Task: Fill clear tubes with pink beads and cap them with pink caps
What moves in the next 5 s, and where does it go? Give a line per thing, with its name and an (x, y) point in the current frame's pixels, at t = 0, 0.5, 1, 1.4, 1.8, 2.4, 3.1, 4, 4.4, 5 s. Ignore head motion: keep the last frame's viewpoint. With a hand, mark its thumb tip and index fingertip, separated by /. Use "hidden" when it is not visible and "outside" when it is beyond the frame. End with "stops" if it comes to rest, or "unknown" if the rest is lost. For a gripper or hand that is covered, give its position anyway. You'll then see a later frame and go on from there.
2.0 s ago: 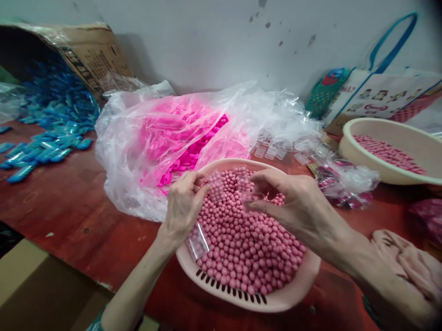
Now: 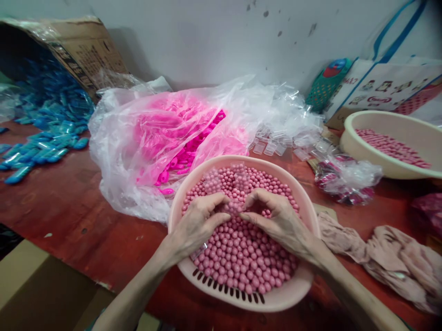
clear tube with pink beads: (234, 210) (238, 208) (235, 186) (227, 182) (227, 182) (227, 182) (227, 182) (227, 182) hidden hidden
clear plastic tube: (198, 250) (198, 250) (198, 250) (198, 250) (204, 221) (230, 210) (234, 212) (228, 220) (221, 215) hidden
left hand: (230, 215)/(234, 211) (229, 212)/(238, 211) (198, 193)/(201, 188) (184, 212)/(190, 210) (195, 215)/(208, 214) (221, 216)/(232, 202) (226, 225)/(231, 204) (230, 229)/(232, 230) (222, 216)/(222, 209) (194, 204)/(202, 197)
right hand: (242, 218)/(245, 212) (243, 216)/(241, 205) (245, 191)/(237, 186) (211, 217)/(218, 222) (213, 224)/(218, 225) (239, 217)/(237, 219) (234, 220)/(237, 219) (230, 232)/(233, 232) (240, 209)/(238, 203) (247, 204)/(239, 209)

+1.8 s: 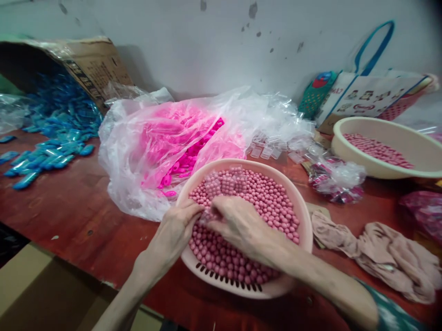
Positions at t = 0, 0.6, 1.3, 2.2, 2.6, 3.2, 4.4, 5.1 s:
clear plastic tube: (206, 217) (229, 207) (233, 208) (227, 215) (222, 210) hidden hidden hidden
left hand: (197, 212)/(209, 212) (222, 213)/(231, 201) (226, 220)/(230, 202) (230, 224)/(232, 224) (222, 211)/(223, 206) (196, 202)/(204, 196) (199, 194)/(199, 194) (191, 189)/(194, 185)
right hand: (214, 219)/(219, 220) (238, 214)/(236, 216) (233, 215)/(236, 214) (230, 225)/(232, 226) (239, 205)/(236, 200) (245, 203)/(238, 207) (272, 181)/(267, 184) (261, 159)/(263, 150)

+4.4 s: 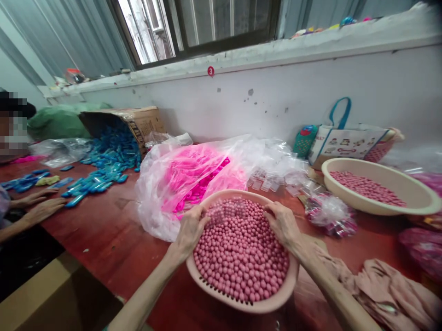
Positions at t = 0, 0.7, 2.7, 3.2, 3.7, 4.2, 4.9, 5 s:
clear plastic tube: hidden hidden hidden (245, 228) (233, 244) (195, 236) (219, 243) (223, 240)
clear plastic tube: hidden hidden hidden (251, 229) (239, 244) (272, 242) (256, 238) (253, 237)
left hand: (206, 217)/(207, 218) (200, 212)/(203, 209) (204, 214)/(209, 213) (244, 230)/(245, 225) (228, 239)/(226, 240) (189, 235)/(188, 246) (219, 248)/(217, 251) (219, 249)/(223, 251)
right hand: (267, 210)/(263, 213) (262, 191)/(263, 184) unknown

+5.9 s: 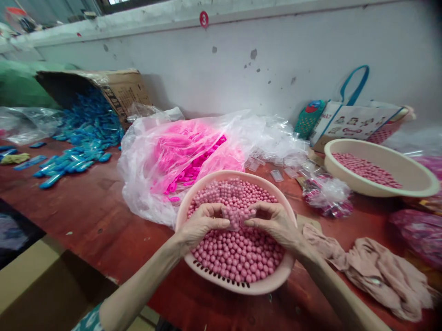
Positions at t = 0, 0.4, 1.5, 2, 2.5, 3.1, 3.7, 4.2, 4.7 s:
clear plastic tube: (233, 219) (231, 219) (226, 214) (239, 214) (231, 214) (224, 194) hidden hidden hidden
clear plastic tube: (247, 216) (246, 214) (249, 208) (257, 202) (254, 204) (246, 211) (240, 219) (237, 222) (235, 219)
left hand: (233, 224)/(233, 220) (230, 224)/(231, 217) (216, 227)/(226, 218) (237, 222)/(244, 213) (231, 219)/(232, 212) (221, 204)/(227, 196) (244, 226)/(247, 223) (237, 231)/(239, 229) (235, 227)/(238, 219)
right hand: (246, 222)/(247, 216) (246, 222)/(248, 215) (250, 215)/(249, 202) (257, 205)/(259, 195) (254, 209)/(256, 197) (250, 217)/(243, 202) (245, 225)/(245, 221) (245, 229)/(238, 222) (246, 221)/(247, 218)

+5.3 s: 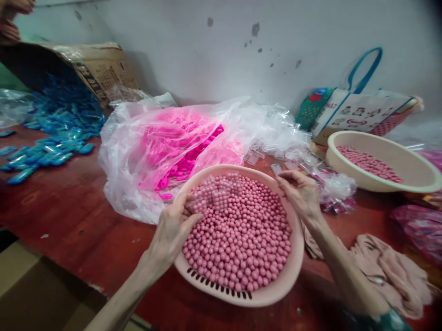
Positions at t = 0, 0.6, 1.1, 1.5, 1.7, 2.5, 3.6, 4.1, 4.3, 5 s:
clear plastic tube: (276, 169) (274, 168) (286, 169) (273, 204) (251, 212) (241, 215) (223, 208) (232, 186) hidden hidden
left hand: (199, 212)/(196, 201) (195, 208)/(197, 196) (220, 215)/(225, 217) (224, 235)/(228, 217) (230, 231)/(233, 228) (240, 223)/(235, 229) (219, 216)/(220, 213) (209, 209)/(209, 201) (216, 211)/(216, 205) (218, 211)/(220, 208)
right hand: (278, 179)/(276, 178) (270, 170)/(272, 166) (286, 176)/(285, 174) (274, 207)/(274, 209) (260, 219)/(254, 222) (244, 230)/(242, 211) (228, 218)/(230, 219) (241, 189)/(241, 191) (287, 151)/(292, 146) (269, 175)/(273, 167)

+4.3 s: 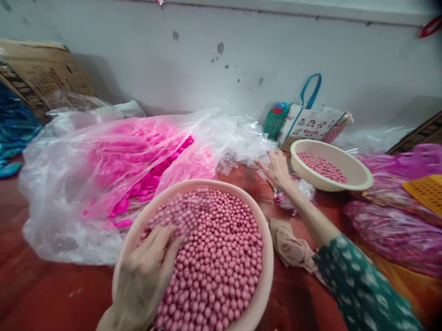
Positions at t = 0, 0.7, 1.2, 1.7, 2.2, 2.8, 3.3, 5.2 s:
clear plastic tube: hidden hidden hidden hidden hidden hidden (267, 178) (183, 254)
left hand: (180, 240)/(181, 231) (183, 239)/(187, 234) (187, 238)/(188, 237) (187, 239)/(189, 239) (185, 238)/(190, 240) (187, 237)/(189, 239) (173, 240)/(172, 238) (177, 256)/(176, 268)
right hand: (256, 162)/(261, 157) (243, 185)/(247, 177) (252, 184)/(250, 174) (260, 191)/(261, 188) (273, 163)/(277, 159) (248, 188)/(250, 181) (261, 185)/(263, 175) unknown

